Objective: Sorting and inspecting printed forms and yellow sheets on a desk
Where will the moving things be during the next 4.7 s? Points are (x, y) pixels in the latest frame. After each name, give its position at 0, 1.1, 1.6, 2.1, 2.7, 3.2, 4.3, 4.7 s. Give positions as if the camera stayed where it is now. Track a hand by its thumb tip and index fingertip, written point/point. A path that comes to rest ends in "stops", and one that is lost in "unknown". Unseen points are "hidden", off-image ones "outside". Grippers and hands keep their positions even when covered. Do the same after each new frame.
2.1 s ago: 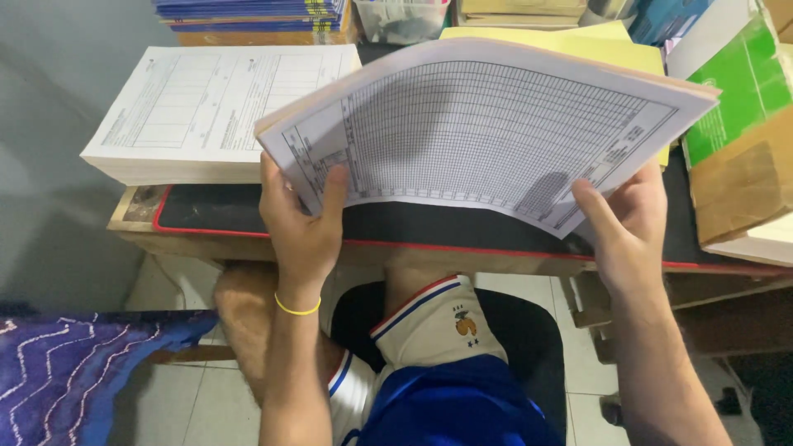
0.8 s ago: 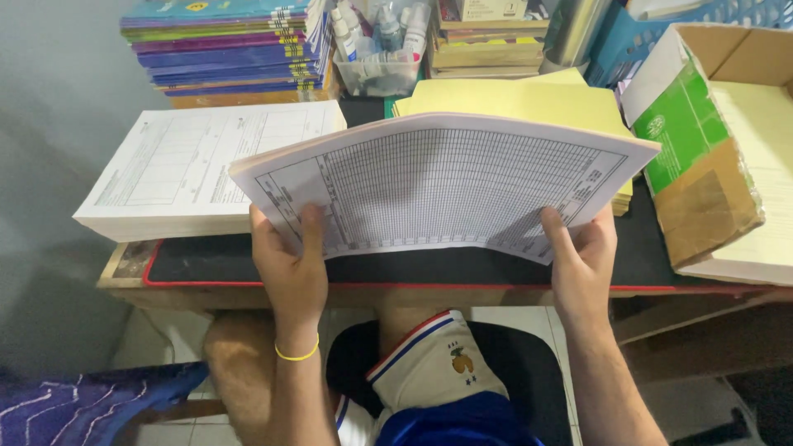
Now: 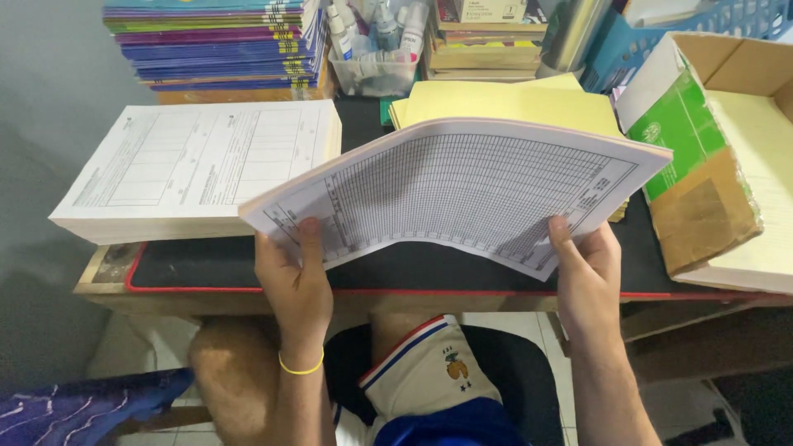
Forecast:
sheaf of grid forms with yellow back: (452, 186) (451, 175) (454, 178) (453, 189) (474, 199) (316, 366) (273, 396) (360, 258)
left hand: (308, 216)/(304, 208) (313, 211)/(314, 201) (314, 223)/(298, 199) (300, 228)/(284, 208) (303, 247)/(294, 237) outside/(84, 434) outside (241, 339)/(233, 338)
right hand: (558, 220)/(559, 200) (546, 219)/(547, 202) (544, 218)/(549, 200) (545, 222)/(548, 209) (551, 225)/(552, 206) (452, 292)/(435, 284) (447, 321)/(433, 294) (501, 239)/(506, 209)

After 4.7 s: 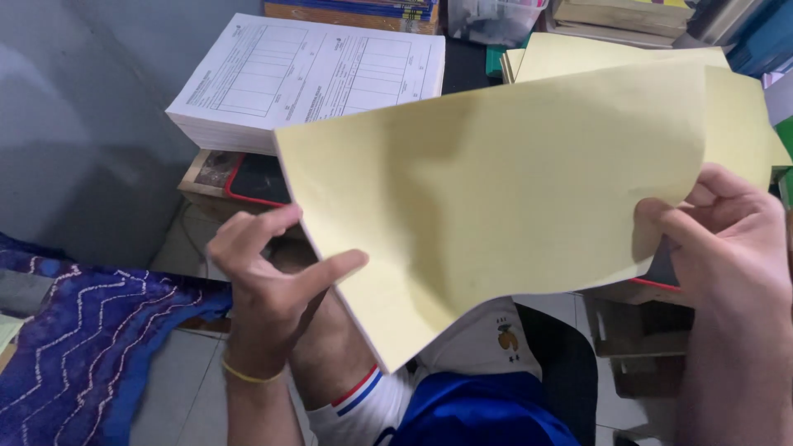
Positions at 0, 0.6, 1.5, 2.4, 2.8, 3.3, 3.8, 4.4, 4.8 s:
sheaf of grid forms with yellow back: (489, 198) (575, 158) (535, 175) (533, 118) (533, 118) (525, 115) (536, 118) (532, 122) (627, 80)
left hand: (358, 256)/(359, 251) (359, 218)/(374, 153) (359, 170)/(372, 150) (399, 157)/(364, 140) (395, 152)/(374, 149) (381, 150)/(375, 147) (384, 148)/(377, 144) (388, 140)/(375, 134) (528, 58)/(524, 42)
right hand: (643, 207)/(656, 175) (735, 167)/outside (665, 191)/(692, 180) (617, 195)/(676, 150) (628, 195)/(677, 145) (631, 198)/(660, 155) (628, 197)/(663, 156) (648, 174)/(650, 157) (786, 46)/outside

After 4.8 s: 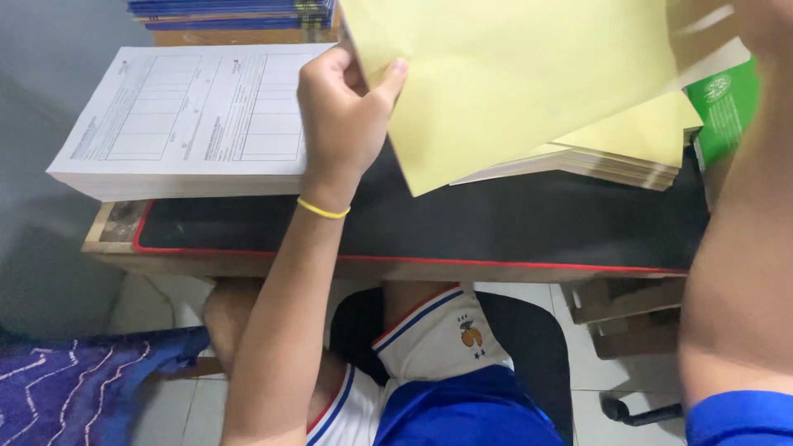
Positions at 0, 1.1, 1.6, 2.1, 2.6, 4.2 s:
sheaf of grid forms with yellow back: (520, 68) (554, 72) (544, 81) (539, 70) (540, 79) (473, 89)
left hand: (402, 65)/(397, 48) (456, 82)/(450, 90) (454, 82)/(447, 89) (457, 81)/(444, 93) (456, 83)/(426, 55) (299, 174)/(269, 147)

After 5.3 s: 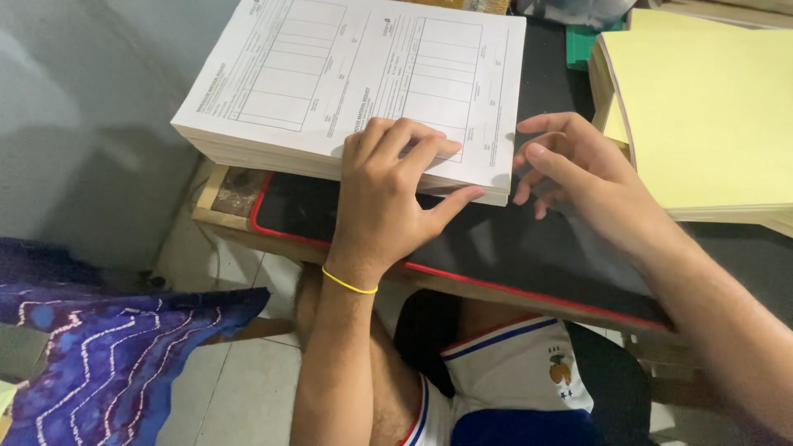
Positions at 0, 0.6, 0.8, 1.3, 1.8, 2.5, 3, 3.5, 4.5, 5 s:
left hand: (484, 189)/(450, 155) (486, 185)/(454, 152) (489, 178)/(453, 152) (472, 139)/(447, 143) (480, 155)/(452, 145) (486, 175)/(455, 143) (289, 283)/(292, 283) (303, 348)/(314, 342) (333, 425)/(353, 411) unknown
right hand: (532, 150)/(522, 131) (560, 145)/(545, 120) (561, 142)/(547, 118) (554, 138)/(533, 119) (535, 118)/(506, 126) (514, 129)/(492, 132) (504, 150)/(506, 150) (503, 152)/(507, 151) (503, 150)/(507, 150) (500, 144)/(490, 146)

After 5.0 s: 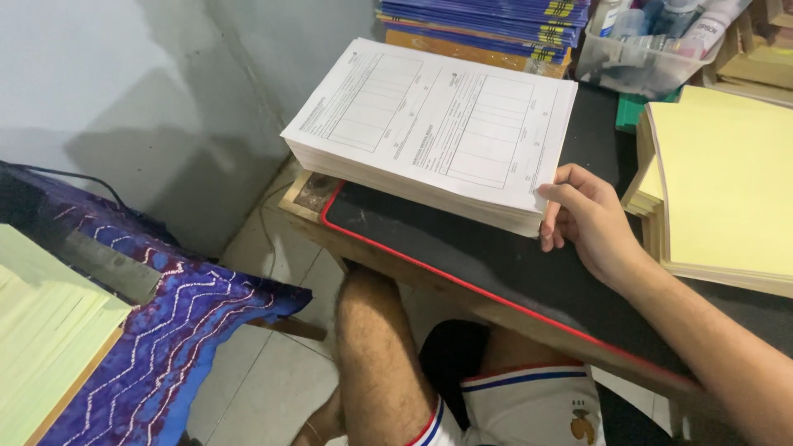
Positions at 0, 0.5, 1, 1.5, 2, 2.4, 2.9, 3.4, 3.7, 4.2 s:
right hand: (544, 186)/(536, 187) (546, 182)/(538, 185) (546, 186)/(552, 188) stops

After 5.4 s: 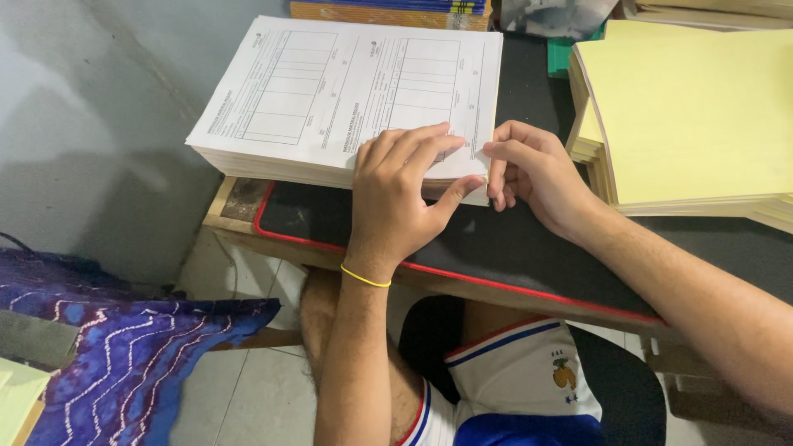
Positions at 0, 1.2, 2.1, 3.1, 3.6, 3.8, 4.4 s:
left hand: (482, 178)/(461, 145) (483, 177)/(461, 145) (475, 163)/(454, 129) (491, 161)/(453, 126) (417, 160)/(439, 100) (463, 165)/(446, 107) (408, 121)/(393, 68)
right hand: (486, 146)/(490, 153) (486, 146)/(491, 154) (500, 138)/(488, 143) (490, 151)/(466, 134) (489, 157)/(467, 140) (488, 159)/(468, 137) (487, 164)/(466, 138)

